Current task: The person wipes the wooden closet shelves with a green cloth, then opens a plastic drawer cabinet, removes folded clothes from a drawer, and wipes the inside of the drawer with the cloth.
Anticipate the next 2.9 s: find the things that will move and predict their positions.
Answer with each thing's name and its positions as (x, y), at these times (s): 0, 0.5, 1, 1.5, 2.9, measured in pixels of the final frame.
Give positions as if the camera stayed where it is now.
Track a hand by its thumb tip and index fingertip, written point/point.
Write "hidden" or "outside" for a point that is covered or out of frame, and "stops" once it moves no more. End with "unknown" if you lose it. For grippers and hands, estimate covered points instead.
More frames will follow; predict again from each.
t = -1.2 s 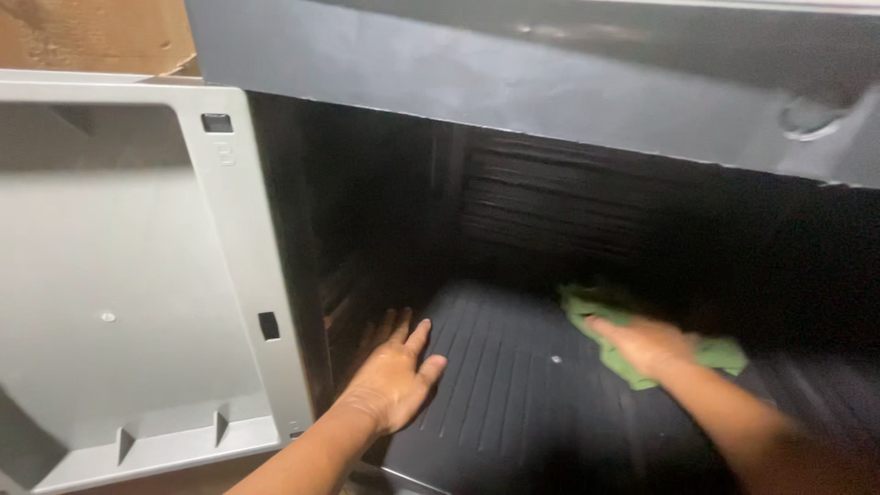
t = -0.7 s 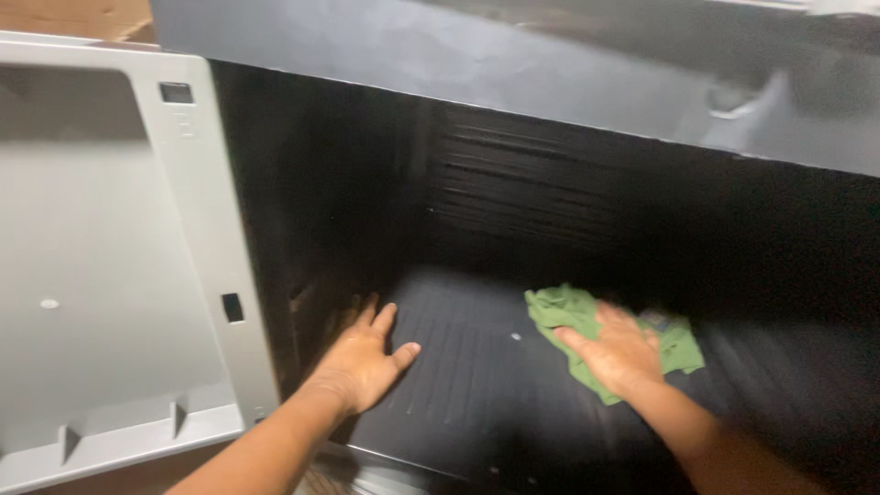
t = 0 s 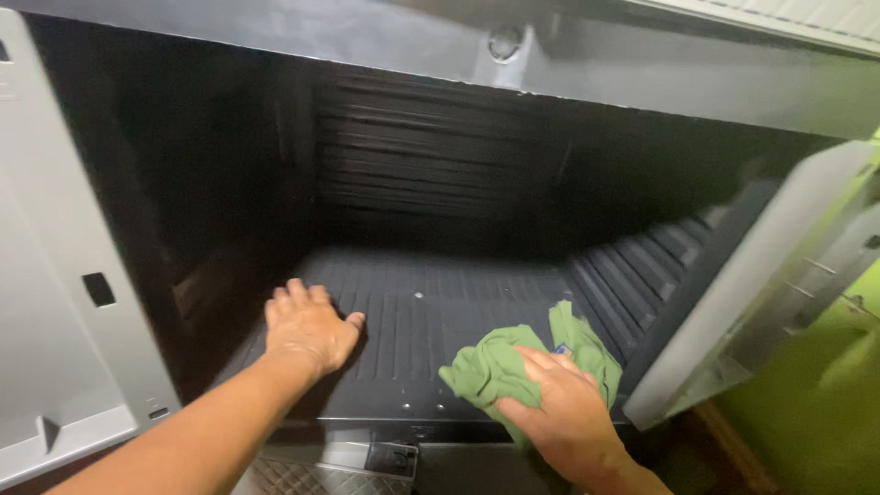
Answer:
green cloth: (529, 368) (520, 258) (502, 259) (513, 279) (530, 337)
left hand: (358, 315)/(319, 288) (412, 333)/(392, 298) (410, 336)/(389, 302) (410, 338)/(388, 304) (389, 337)/(374, 303)
right hand: (504, 405)/(504, 359) (528, 267)/(539, 235) (477, 259)/(507, 231) (484, 281)/(512, 264) (510, 302)/(511, 292)

